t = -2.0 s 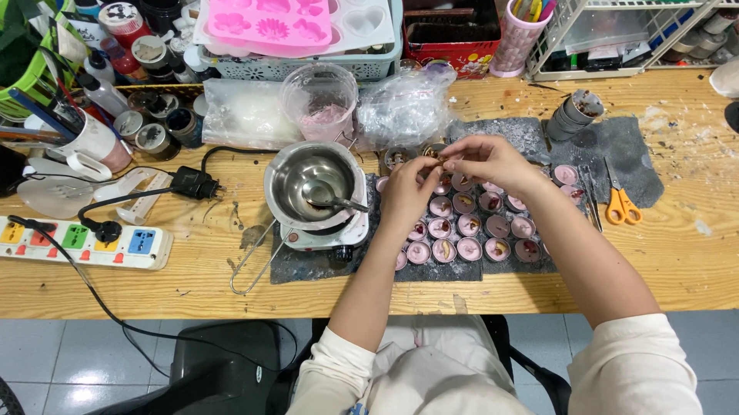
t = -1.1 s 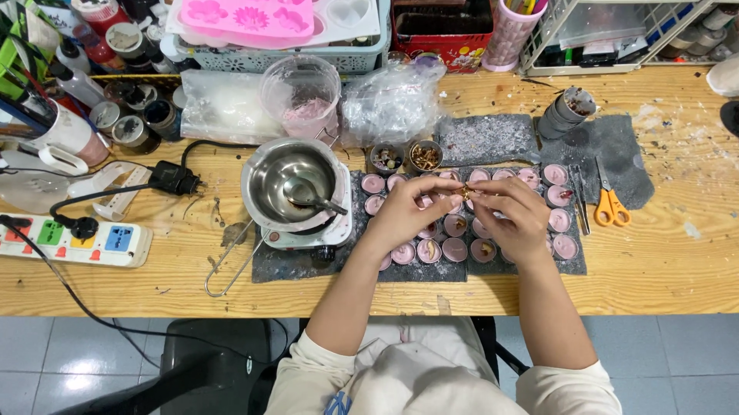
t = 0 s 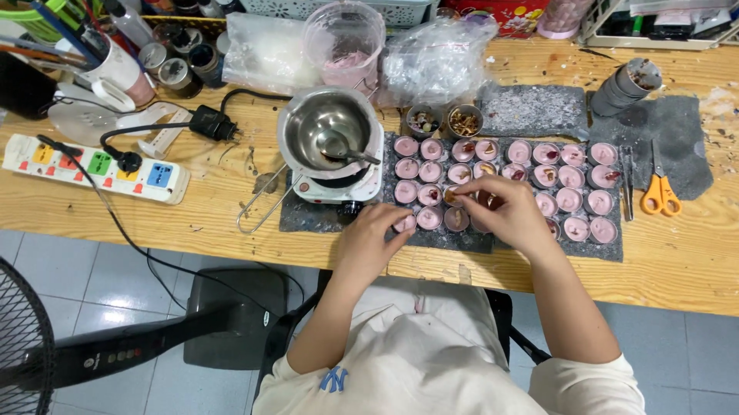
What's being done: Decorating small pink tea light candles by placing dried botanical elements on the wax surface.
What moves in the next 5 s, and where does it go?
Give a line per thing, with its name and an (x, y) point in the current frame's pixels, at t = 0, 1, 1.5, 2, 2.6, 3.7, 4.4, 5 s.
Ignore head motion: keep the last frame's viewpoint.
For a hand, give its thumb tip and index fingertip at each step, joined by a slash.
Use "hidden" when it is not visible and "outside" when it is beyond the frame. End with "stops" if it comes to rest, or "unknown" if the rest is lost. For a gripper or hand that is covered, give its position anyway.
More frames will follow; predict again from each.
left hand: (414, 231)/(410, 213) (408, 215)/(400, 201) (412, 216)/(396, 188) (418, 216)/(401, 188) (417, 218)/(403, 187) (416, 214)/(403, 192) (415, 209)/(404, 195) (412, 208)/(403, 199)
right hand: (462, 200)/(457, 191) (409, 193)/(408, 186) (410, 195)/(407, 187) (414, 195)/(409, 186) (416, 202)/(412, 190) (409, 189)/(404, 179) (407, 191)/(405, 181) (419, 190)/(415, 177)

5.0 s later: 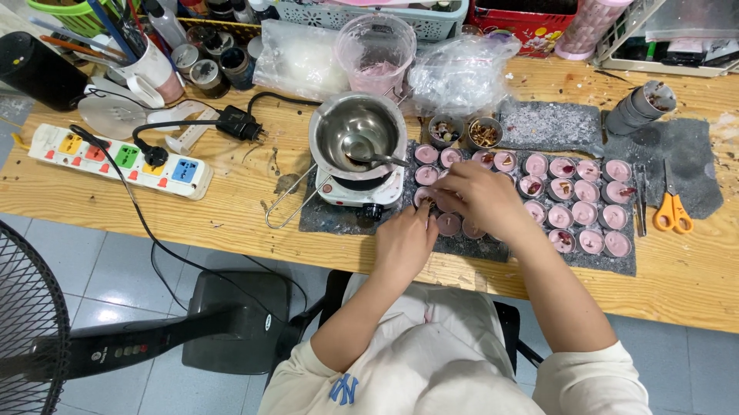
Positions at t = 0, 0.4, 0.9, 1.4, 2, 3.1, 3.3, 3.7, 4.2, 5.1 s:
small brown dried petal: hidden hidden hidden hidden (496, 136) (460, 200) (459, 203) (464, 213) (508, 231) hidden
left hand: (433, 219)/(424, 210) (434, 216)/(424, 199) (445, 206)/(434, 195) (480, 174)/(475, 152) (500, 143)/(492, 129) (463, 211)/(453, 201) (462, 215)/(453, 204) (472, 223)/(462, 214) (507, 241)/(500, 233) (502, 238)/(498, 231)
right hand: (441, 202)/(438, 189) (515, 174)/(515, 164) (514, 153)/(513, 144) (492, 149)/(494, 143) (507, 141)/(503, 137) (476, 205)/(473, 191) (474, 209)/(472, 199) (480, 219)/(478, 209) (520, 243)/(518, 230) (519, 237)/(521, 227)

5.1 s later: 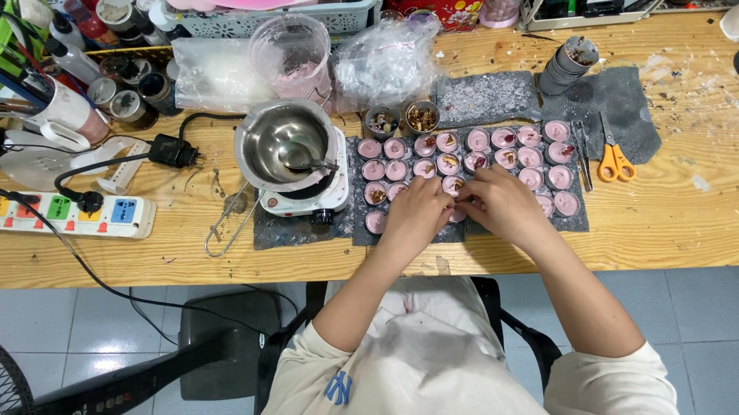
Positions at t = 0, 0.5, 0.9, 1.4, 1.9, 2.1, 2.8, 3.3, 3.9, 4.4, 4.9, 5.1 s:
tiny dried botanical sliver: hidden hidden hidden hidden hidden hidden (426, 108) (432, 107) (458, 125) (512, 169) hidden hidden
left hand: (449, 214)/(445, 208) (448, 214)/(444, 206) (448, 214)/(446, 207) (423, 158)/(413, 134) (412, 159)/(411, 125) (413, 155)/(411, 126) (423, 114)/(418, 110) (421, 114)/(418, 100) (453, 134)/(450, 127) (507, 179)/(500, 172) (486, 190)/(487, 181) (484, 186)/(482, 178)
right hand: (464, 211)/(464, 201) (467, 225)/(460, 211) (468, 226)/(457, 211) (459, 142)/(454, 130) (431, 124)/(429, 112) (435, 119)/(435, 109) (434, 113)/(429, 108) (441, 110)/(436, 106) (468, 124)/(464, 113) (520, 178)/(518, 166) (518, 196)/(515, 185) (508, 197)/(505, 187)

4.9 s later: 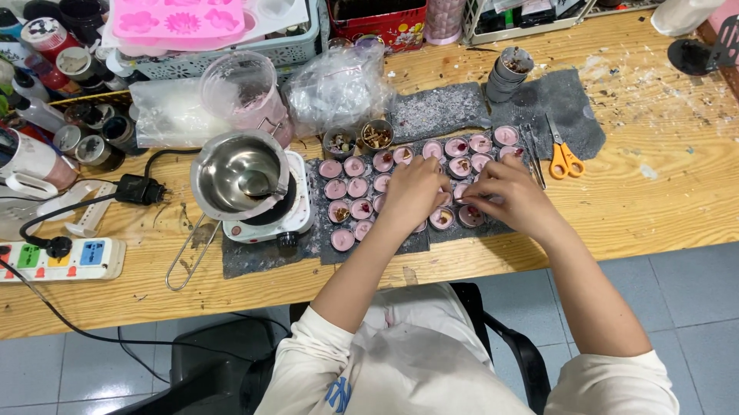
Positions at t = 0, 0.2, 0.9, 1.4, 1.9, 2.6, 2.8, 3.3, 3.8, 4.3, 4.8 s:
left hand: (444, 201)/(445, 192) (443, 196)/(440, 189) (443, 197)/(440, 189) (445, 195)/(441, 189) (444, 195)/(440, 188) (384, 158)/(375, 147) (372, 155)/(369, 136) stops
right hand: (473, 204)/(468, 193) (463, 206)/(459, 196) (461, 207)/(450, 197) (466, 213)/(459, 203) (462, 213)/(460, 204) (432, 155)/(428, 145) (395, 134)/(391, 127) (395, 135)/(395, 128) (397, 126)/(389, 121) (385, 142)/(387, 133) (395, 130)/(389, 122)

